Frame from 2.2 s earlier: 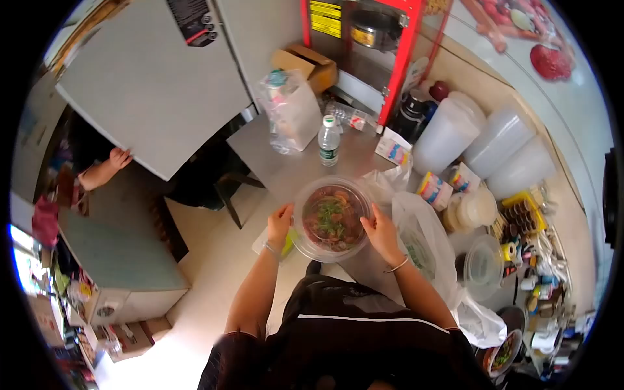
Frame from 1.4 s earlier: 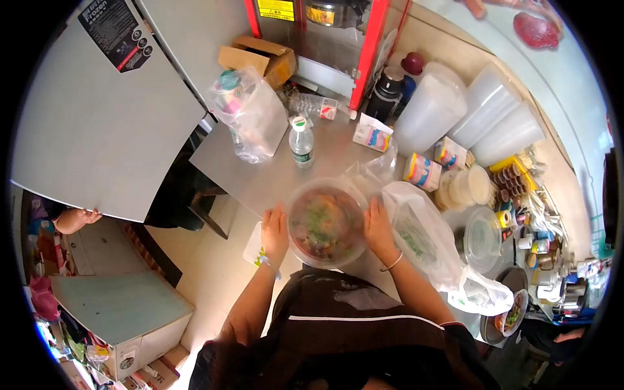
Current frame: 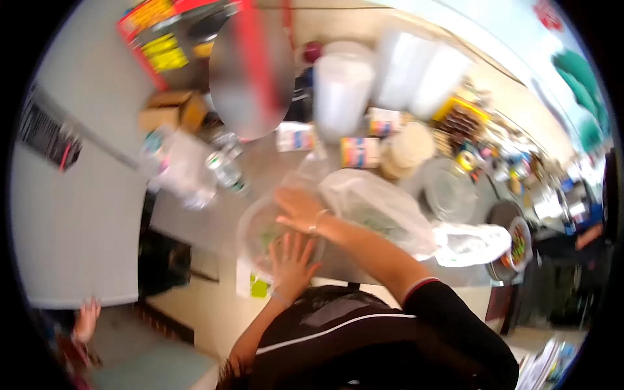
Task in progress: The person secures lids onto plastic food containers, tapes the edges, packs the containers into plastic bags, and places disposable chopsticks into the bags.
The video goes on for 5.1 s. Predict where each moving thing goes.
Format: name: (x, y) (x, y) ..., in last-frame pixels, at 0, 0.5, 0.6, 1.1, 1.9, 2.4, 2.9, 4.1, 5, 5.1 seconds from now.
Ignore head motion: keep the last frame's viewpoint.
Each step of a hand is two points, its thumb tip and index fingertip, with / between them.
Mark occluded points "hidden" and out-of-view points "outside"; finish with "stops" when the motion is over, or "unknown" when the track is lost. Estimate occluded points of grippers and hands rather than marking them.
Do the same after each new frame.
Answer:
clear round plastic lid: (449, 190) (449, 190) (449, 190) (448, 190) (511, 237) (505, 244) (510, 244) (503, 234) (496, 231) (496, 231)
left hand: (318, 265)/(309, 241) (267, 241)/(251, 222) (264, 240)/(250, 221) (455, 221)/(448, 209) (520, 234)/(518, 234) (516, 238)/(514, 231) (527, 231)/(525, 220) (530, 229)/(529, 218) (515, 245)/(509, 242) (521, 250)/(518, 242)
right hand: (280, 219)/(279, 195) (303, 251)/(310, 218) (301, 250)/(307, 218) (484, 214)/(487, 207) (537, 251)/(537, 246) (532, 247)/(534, 242) (538, 237)/(544, 226) (526, 254)/(533, 246) (519, 228)/(516, 222) (521, 226)/(518, 219)

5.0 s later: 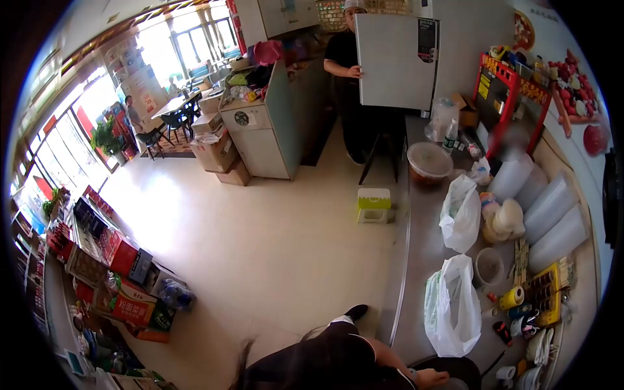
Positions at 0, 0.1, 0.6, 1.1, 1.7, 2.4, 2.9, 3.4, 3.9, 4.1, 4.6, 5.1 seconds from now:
left hand: (446, 381)/(447, 378) (442, 389)/(453, 381) (460, 381)/(457, 383) outside outside outside outside (459, 381)/(454, 381) (440, 382)/(433, 383) (465, 383)/(460, 384) (469, 387)/(470, 388) outside
right hand: (469, 378)/(472, 378) (470, 384)/(473, 384) outside outside outside outside outside outside outside outside outside outside

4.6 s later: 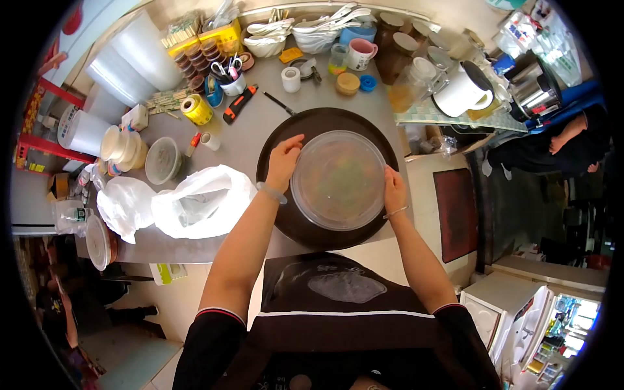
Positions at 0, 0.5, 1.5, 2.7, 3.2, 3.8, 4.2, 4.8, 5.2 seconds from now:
left hand: (301, 144)/(304, 140) (324, 133)/(325, 132) (292, 195)/(298, 196) (308, 143)/(308, 144) (326, 131)/(326, 133) (332, 133)/(329, 138) (323, 129)/(326, 133) (308, 143)/(311, 142) (330, 144)/(327, 139)
right hand: (387, 170)/(385, 165) (365, 140)/(364, 140) (389, 192)/(383, 187) (359, 135)/(358, 136) (346, 131)/(347, 132) (341, 132)/(342, 135) (352, 126)/(348, 129) (352, 134)/(350, 132) (351, 132)/(349, 132)

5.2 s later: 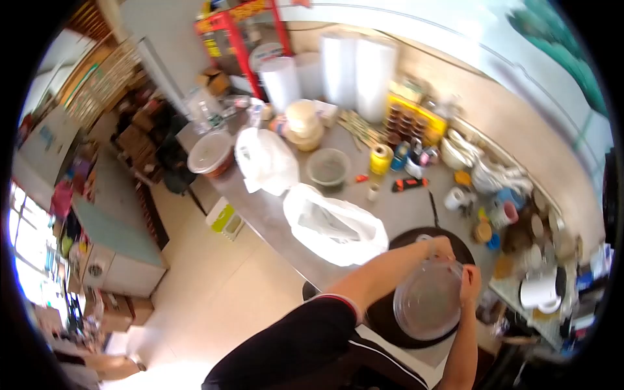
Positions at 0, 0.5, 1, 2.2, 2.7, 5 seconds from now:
clear round plastic lid: (429, 299) (434, 299) (438, 319) (297, 115) (280, 118) hidden
left hand: (443, 267)/(443, 262) (455, 265)/(457, 263) (458, 267)/(455, 263) (180, 181)/(183, 181) (188, 165)/(190, 164) unknown
right hand: (465, 270)/(464, 269) (469, 273)/(468, 270) (482, 317)/(483, 313) (272, 126)/(271, 112) (228, 132)/(232, 135) unknown

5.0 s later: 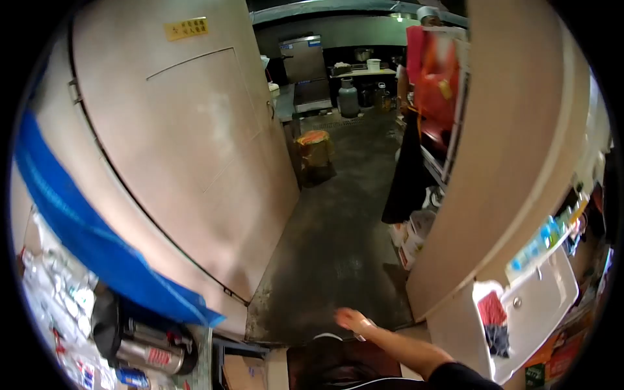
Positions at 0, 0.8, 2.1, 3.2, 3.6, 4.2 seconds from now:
left hand: (283, 365)/(282, 364) (320, 151)/(320, 153) (299, 109)/(292, 110) (282, 96)/(283, 100) (283, 96)/(284, 100) (307, 103)/(309, 107)
right hand: (343, 324)/(340, 319) (364, 160)/(363, 162) (305, 87)/(304, 89) (231, 66)/(229, 67) (229, 61)/(228, 61) (230, 60)/(228, 59)

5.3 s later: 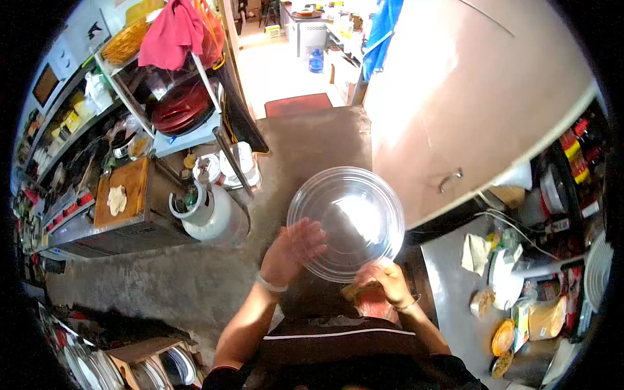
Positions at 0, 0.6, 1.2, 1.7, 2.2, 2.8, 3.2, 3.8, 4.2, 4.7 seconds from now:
clear round plastic lid: (345, 224) (307, 64) (327, 27) (284, 18) (298, 11) (305, 8) stops
left hand: (287, 226)/(310, 221) (273, 74)/(279, 75) (297, 24)/(300, 28) (272, 17)/(272, 18) (289, 8)/(290, 10) (299, 7)/(300, 8) (299, 8)/(301, 8) (309, 8)/(310, 9) stops
right hand: (373, 270)/(368, 270) (331, 56)/(328, 57) (340, 22)/(340, 24) (300, 11)/(301, 13) (307, 9)/(308, 9) (313, 9)/(314, 9) (313, 10)/(315, 11) (312, 8)/(313, 10) (313, 11)/(315, 13) (310, 14)/(311, 16)

